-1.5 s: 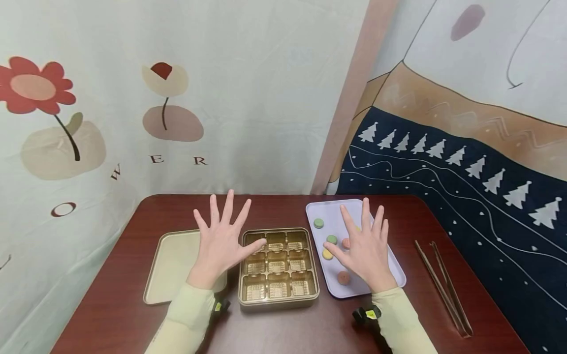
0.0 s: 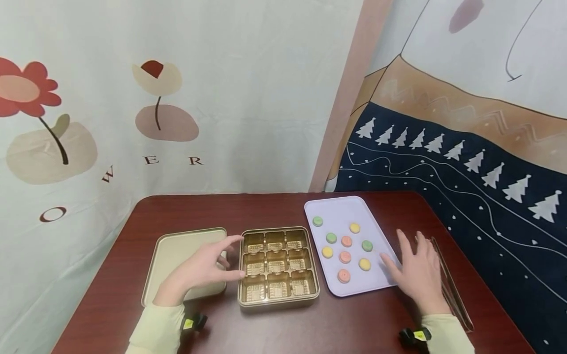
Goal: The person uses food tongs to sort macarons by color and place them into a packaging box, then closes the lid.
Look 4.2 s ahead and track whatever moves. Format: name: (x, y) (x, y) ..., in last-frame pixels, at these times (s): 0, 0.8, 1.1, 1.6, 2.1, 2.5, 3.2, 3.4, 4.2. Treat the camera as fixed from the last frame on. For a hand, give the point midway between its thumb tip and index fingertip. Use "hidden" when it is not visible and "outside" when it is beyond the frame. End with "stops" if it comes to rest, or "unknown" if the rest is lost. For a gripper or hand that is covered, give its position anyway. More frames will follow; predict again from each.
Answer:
metal food tongs: (450, 284) (450, 284) (432, 260) (429, 258) (423, 254) (398, 250) (387, 258) stops
right hand: (385, 244) (434, 262) (436, 269) (436, 272) (431, 263) (405, 261) (390, 266) stops

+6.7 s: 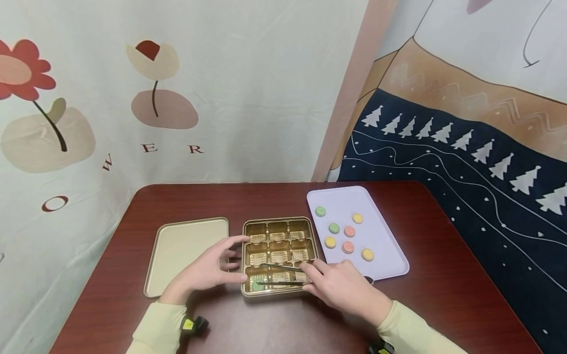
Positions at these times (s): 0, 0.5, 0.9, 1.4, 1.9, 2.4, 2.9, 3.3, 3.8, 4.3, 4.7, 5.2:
metal food tongs: (299, 276) (303, 272) (321, 256) (347, 242) (363, 241) (364, 241) (362, 240) (361, 241) (361, 241) (361, 242) (361, 240) (360, 234)
right hand: (294, 277) (300, 273) (317, 257) (338, 243) (356, 244) (358, 246) (356, 245) (355, 245) (354, 246) (354, 247) (354, 246) (353, 239)

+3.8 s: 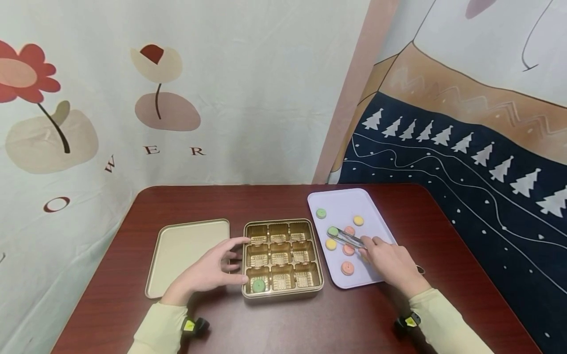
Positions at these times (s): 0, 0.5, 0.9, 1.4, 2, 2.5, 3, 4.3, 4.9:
metal food tongs: (361, 243) (362, 244) (362, 242) (360, 236) (349, 236) (321, 246) (296, 258) (311, 242) (351, 220)
green macaron: (332, 232) (333, 232) (333, 228) (330, 220) (317, 221) (288, 235) (261, 252) (259, 261) (259, 261)
right hand: (355, 248) (355, 249) (355, 247) (354, 241) (341, 240) (315, 249) (290, 258) (307, 242) (343, 221)

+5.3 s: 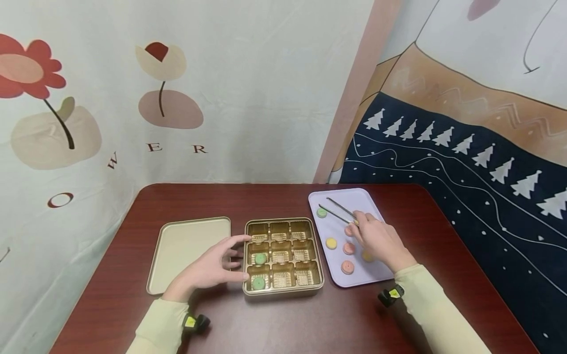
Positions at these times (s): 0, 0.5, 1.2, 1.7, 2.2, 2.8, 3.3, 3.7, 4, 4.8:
metal food tongs: (353, 219) (351, 222) (347, 224) (346, 224) (347, 225) (350, 224) (351, 219) (336, 223) (320, 229) (295, 237)
green macaron: (322, 212) (322, 212) (322, 212) (321, 213) (322, 213) (324, 211) (322, 203) (305, 208) (288, 218) (262, 229)
right hand: (345, 221) (343, 224) (340, 229) (339, 230) (340, 231) (342, 231) (342, 224) (328, 226) (314, 232) (289, 239)

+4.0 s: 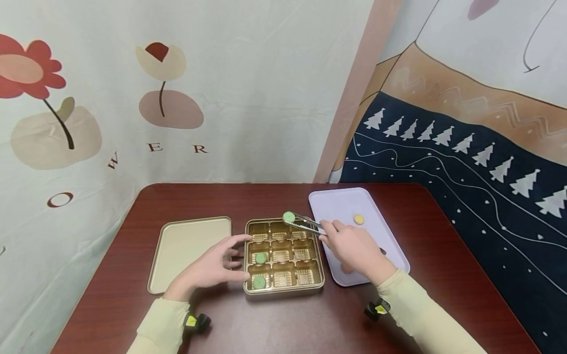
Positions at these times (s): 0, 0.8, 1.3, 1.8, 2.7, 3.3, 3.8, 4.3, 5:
metal food tongs: (321, 228) (296, 237) (294, 236) (299, 234) (338, 233) (358, 246) (361, 252) stops
green macaron: (289, 217) (263, 229) (259, 237) stops
right hand: (315, 232) (290, 239) (289, 238) (295, 235) (331, 236) (353, 249) (356, 256) stops

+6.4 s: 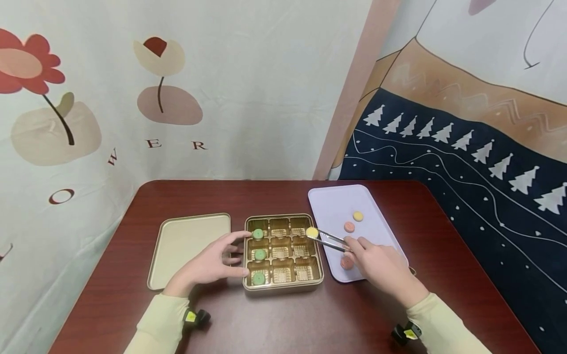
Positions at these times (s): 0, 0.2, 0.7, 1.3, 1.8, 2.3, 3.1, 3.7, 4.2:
metal food tongs: (344, 246) (336, 253) (320, 274) (320, 274) (329, 268) (353, 253) (391, 260) (398, 266) (396, 265)
yellow macaron: (312, 232) (302, 242) (284, 266) (282, 274) stops
right hand: (339, 250) (331, 255) (315, 273) (316, 275) (323, 268) (345, 255) (386, 262) (393, 270) (390, 270)

